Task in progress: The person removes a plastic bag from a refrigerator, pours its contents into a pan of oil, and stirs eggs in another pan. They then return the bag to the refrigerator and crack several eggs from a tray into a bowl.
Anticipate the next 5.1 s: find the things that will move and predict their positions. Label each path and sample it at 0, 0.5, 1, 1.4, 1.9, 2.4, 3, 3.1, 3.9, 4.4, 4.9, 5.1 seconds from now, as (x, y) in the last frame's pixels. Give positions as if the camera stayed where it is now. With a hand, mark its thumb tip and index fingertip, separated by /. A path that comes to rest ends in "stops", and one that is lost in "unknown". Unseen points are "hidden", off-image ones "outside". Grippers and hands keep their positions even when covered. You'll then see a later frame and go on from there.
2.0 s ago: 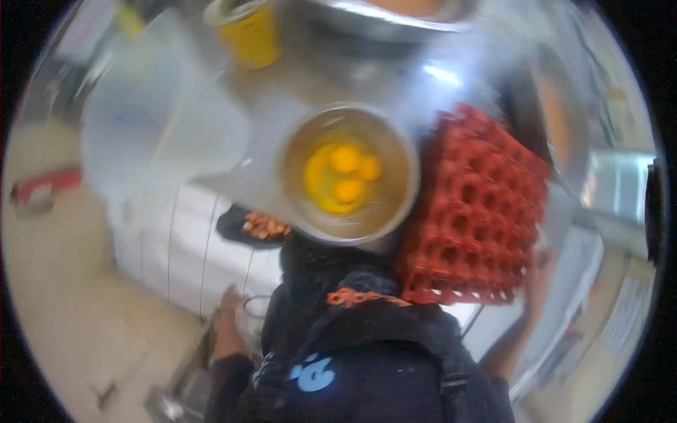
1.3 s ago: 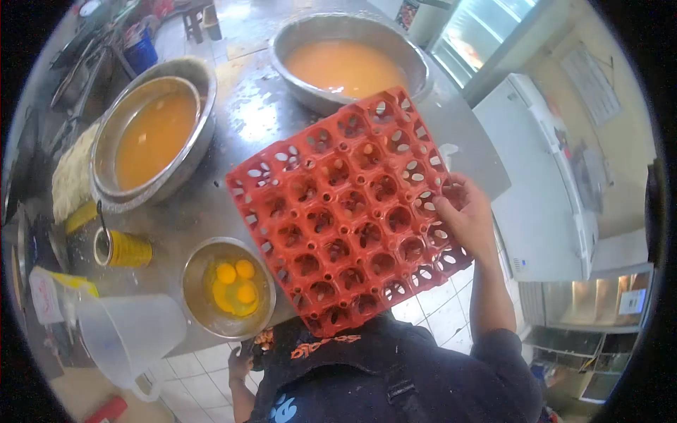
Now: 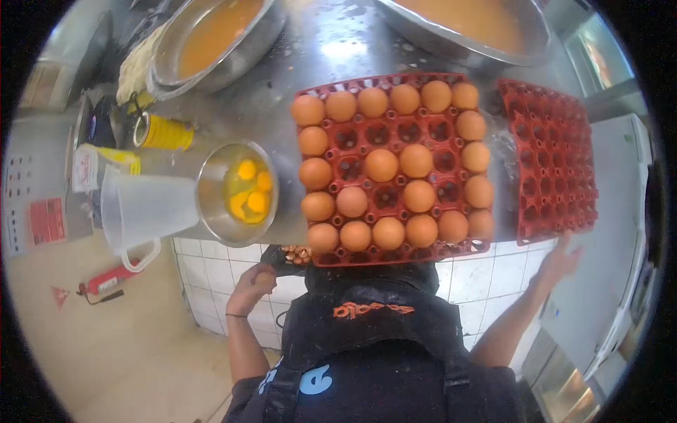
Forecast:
brown egg: (264, 279) (202, 264) (198, 216) (194, 208) (200, 201) (196, 192) (200, 188) (200, 186) (197, 277) hidden hidden hidden
brown egg: (324, 237) (347, 231) (262, 208) (282, 159) (284, 177) (277, 170) (277, 167) (282, 160) (338, 176) (314, 249) (230, 213) (244, 204)
brown egg: (317, 206) (317, 206) (317, 206) (317, 206) (317, 206) (317, 206) (317, 206) (317, 206) (317, 206) (317, 206) (316, 205) (275, 209)
left hand: (271, 286)/(272, 271) (197, 285)/(207, 238) (182, 218)/(201, 203) (177, 209)/(198, 193) (209, 216)/(202, 186) (205, 202)/(193, 175) (210, 198)/(200, 171) (209, 200)/(199, 173) (206, 290)/(193, 262) (248, 277)/(229, 252) (179, 237)/(184, 210) (177, 223)/(196, 206)
right hand: (568, 231)/(574, 235) (311, 251)/(308, 240) (192, 258)/(169, 232) (207, 196)/(207, 166) (203, 213)/(197, 180) (202, 202)/(191, 174) (203, 198)/(192, 172) (207, 192)/(197, 167) (237, 202)/(234, 171) (238, 281)/(242, 231) (305, 224)/(296, 207) (250, 232)/(245, 196)

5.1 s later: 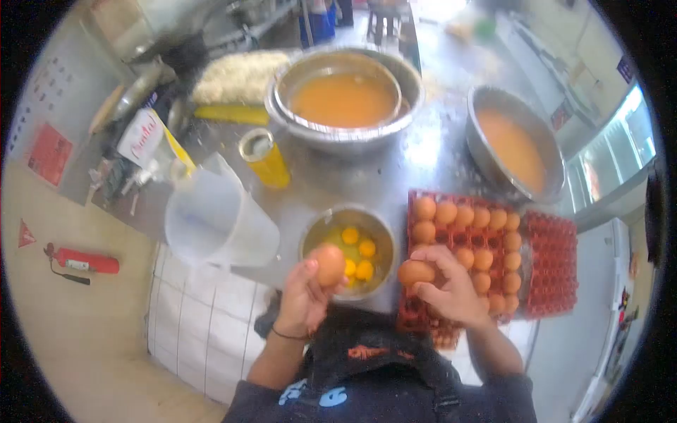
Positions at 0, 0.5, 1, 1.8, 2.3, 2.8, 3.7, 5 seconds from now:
brown egg: (327, 264) (338, 246) (343, 254) (267, 324) hidden hidden hidden hidden
brown egg: (416, 274) (351, 256) (377, 251) (458, 292) (396, 276) (331, 257) (350, 258) (284, 316)
brown egg: (435, 306) (435, 306) (435, 306) (435, 306) (434, 300) (399, 273) (386, 261) (487, 222)
left hand: (312, 261)/(328, 252) (319, 244)/(338, 236) (344, 267)/(341, 240) (278, 338)/(269, 310) (354, 343)/(358, 309) (314, 259)/(334, 249) (351, 272)/(349, 246) (290, 343)/(281, 312)
right hand: (413, 286)/(413, 258) (354, 271)/(357, 241) (359, 265)/(353, 234) (445, 300)/(435, 286) (433, 313)/(433, 292) (402, 278)/(396, 247) (367, 270)/(361, 241) (490, 216)/(487, 198)

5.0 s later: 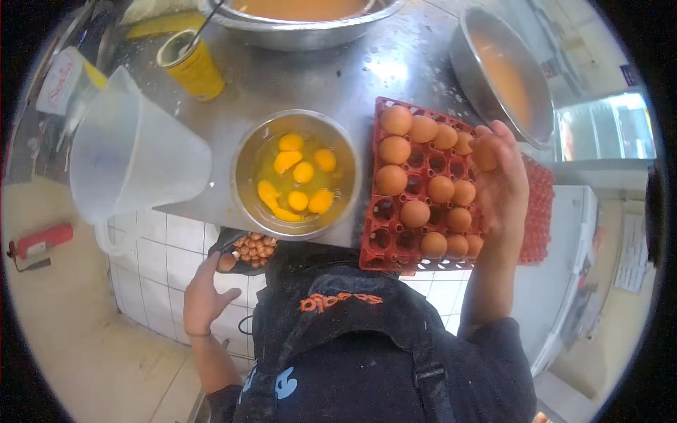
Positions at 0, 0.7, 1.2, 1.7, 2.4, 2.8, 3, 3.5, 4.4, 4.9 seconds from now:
brown egg: (486, 152) (486, 205) (346, 180) (322, 161) (303, 187) (278, 190) (283, 174) (203, 289) hidden hidden
pinkish brown egg: (415, 214) (414, 212) (280, 181) (236, 255) (238, 236) (240, 227) (219, 254) (185, 307) (231, 250) (278, 187)
brown egg: (391, 180) (391, 180) (391, 180) (391, 180) (391, 180) (391, 180) (391, 180) (391, 180) (384, 197) (301, 194)
left hand: (237, 294)/(221, 256) (414, 216)/(415, 193) (240, 183)/(279, 167) (224, 246)/(243, 234) (233, 287)/(228, 258) (270, 220)/(248, 178) (270, 200)/(251, 161) (217, 301)/(184, 273) (217, 268)/(220, 221) (247, 190)/(284, 171)
right hand: (497, 147)/(491, 122) (483, 216)/(490, 183) (303, 222)/(317, 159) (332, 174)/(315, 138) (301, 217)/(300, 164) (285, 213)/(283, 167) (299, 200)/(292, 154) (231, 309)/(209, 269) (376, 230)/(385, 177) (303, 216)/(321, 153)

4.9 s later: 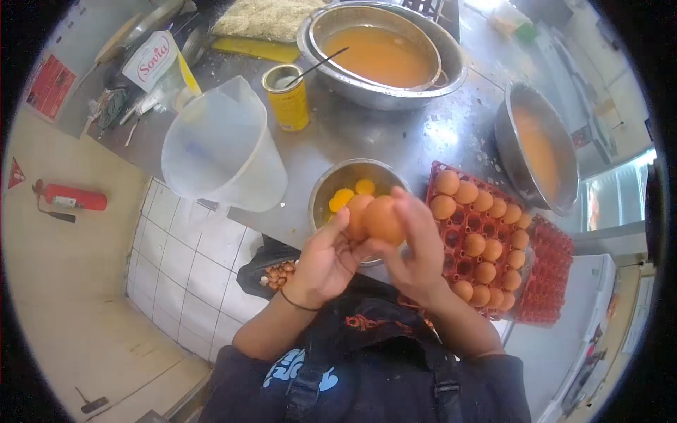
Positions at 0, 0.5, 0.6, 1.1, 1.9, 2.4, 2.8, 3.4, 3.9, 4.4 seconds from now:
pinkish brown egg: (359, 215) (338, 225) (339, 226) (338, 217) (332, 221) (327, 224) (377, 215) (332, 218) (243, 288) (228, 299)
brown egg: (385, 220) (378, 207) (377, 208) (368, 200) hidden hidden hidden hidden hidden hidden
brown egg: (442, 206) (442, 206) (442, 206) (442, 206) (440, 207) (444, 210) (408, 223) (372, 212) (284, 259) hidden
left hand: (339, 210)/(366, 204) (372, 229)/(359, 191) (371, 228)/(359, 191) (360, 217)/(357, 182) (261, 309)/(253, 292) (316, 232)/(326, 208) (356, 205)/(381, 200) (353, 220)/(359, 193) (267, 287)/(245, 263) (241, 304)/(227, 288)
right hand: (383, 236)/(407, 193) (383, 223)/(385, 188) (380, 226)/(384, 190) (389, 221)/(386, 184) (444, 222)/(443, 196) (436, 228)/(455, 188) (394, 238)/(418, 204) (381, 238)/(381, 191) (332, 250)/(329, 210) (450, 193)/(444, 169)

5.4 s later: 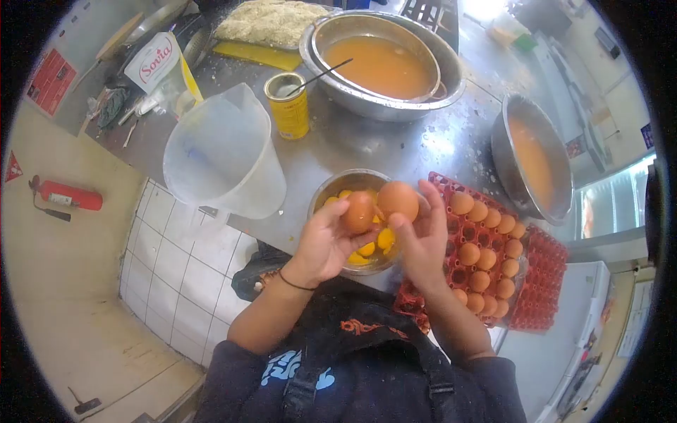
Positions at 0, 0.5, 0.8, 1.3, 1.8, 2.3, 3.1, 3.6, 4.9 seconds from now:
pinkish brown egg: (358, 211) (342, 219) (346, 224) (339, 227) (257, 291) (292, 256) (341, 232) (312, 240) (374, 224)
brown egg: (398, 202) (376, 210) (379, 211) (371, 211) hidden hidden hidden hidden hidden
brown egg: (461, 202) (461, 202) (461, 202) (461, 202) (458, 201) (416, 224) (375, 224) (348, 221) hidden
brown egg: (478, 210) (478, 210) (478, 210) (478, 210) (478, 210) (478, 210) (478, 210) (478, 210) (399, 233)
left hand: (347, 198)/(364, 192) (368, 226)/(362, 195) (366, 228)/(363, 198) (360, 229)/(355, 188) (258, 308)/(247, 289) (287, 266)/(294, 237) (365, 238)/(364, 202) (342, 243)/(324, 206) (360, 216)/(379, 211)
right hand: (391, 217)/(406, 185) (380, 228)/(384, 196) (384, 230)/(388, 192) (385, 235)/(380, 188) (462, 206)/(454, 193) (413, 244)/(425, 203) (381, 234)/(381, 204) (348, 250)/(350, 195) (397, 255)/(420, 223)

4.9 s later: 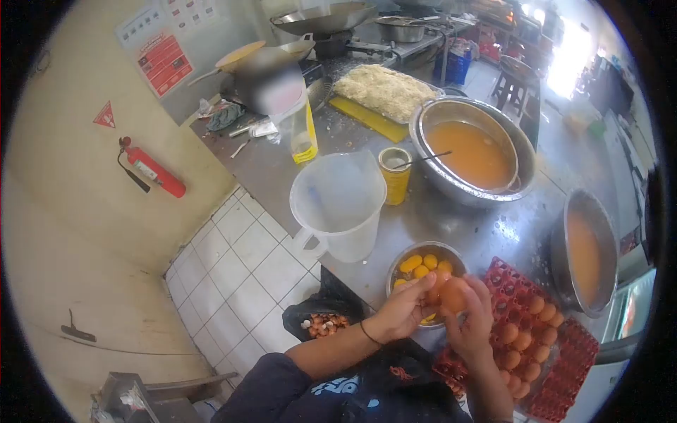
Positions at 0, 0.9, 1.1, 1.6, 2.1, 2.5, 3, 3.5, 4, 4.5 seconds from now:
pinkish brown egg: (437, 286) (424, 285) (424, 283) (317, 317) (361, 316) (433, 289) (416, 285) (420, 287) (341, 311) (319, 330)
brown egg: (455, 294) (452, 280) (448, 277) hidden hidden hidden hidden hidden hidden hidden
brown egg: (508, 333) (508, 333) (508, 333) (513, 336) (515, 320) (457, 288) (462, 279) (444, 284) hidden hidden
left hand: (428, 276)/(443, 276) (438, 291)/(446, 266) (435, 290)/(446, 262) (322, 332)/(314, 309) (363, 330)/(374, 302) (428, 279)/(441, 274) (434, 292)/(437, 270) (435, 296)/(443, 271) (354, 327)/(344, 293) (321, 339)/(326, 326)
right hand: (448, 312)/(472, 289) (454, 296)/(463, 269) (454, 295)/(457, 266) (504, 344)/(506, 321) (506, 331)/(522, 307) (451, 311)/(477, 288) (464, 288)/(468, 268) (452, 304)/(462, 274) (470, 357)/(476, 324) (498, 388)/(507, 376)

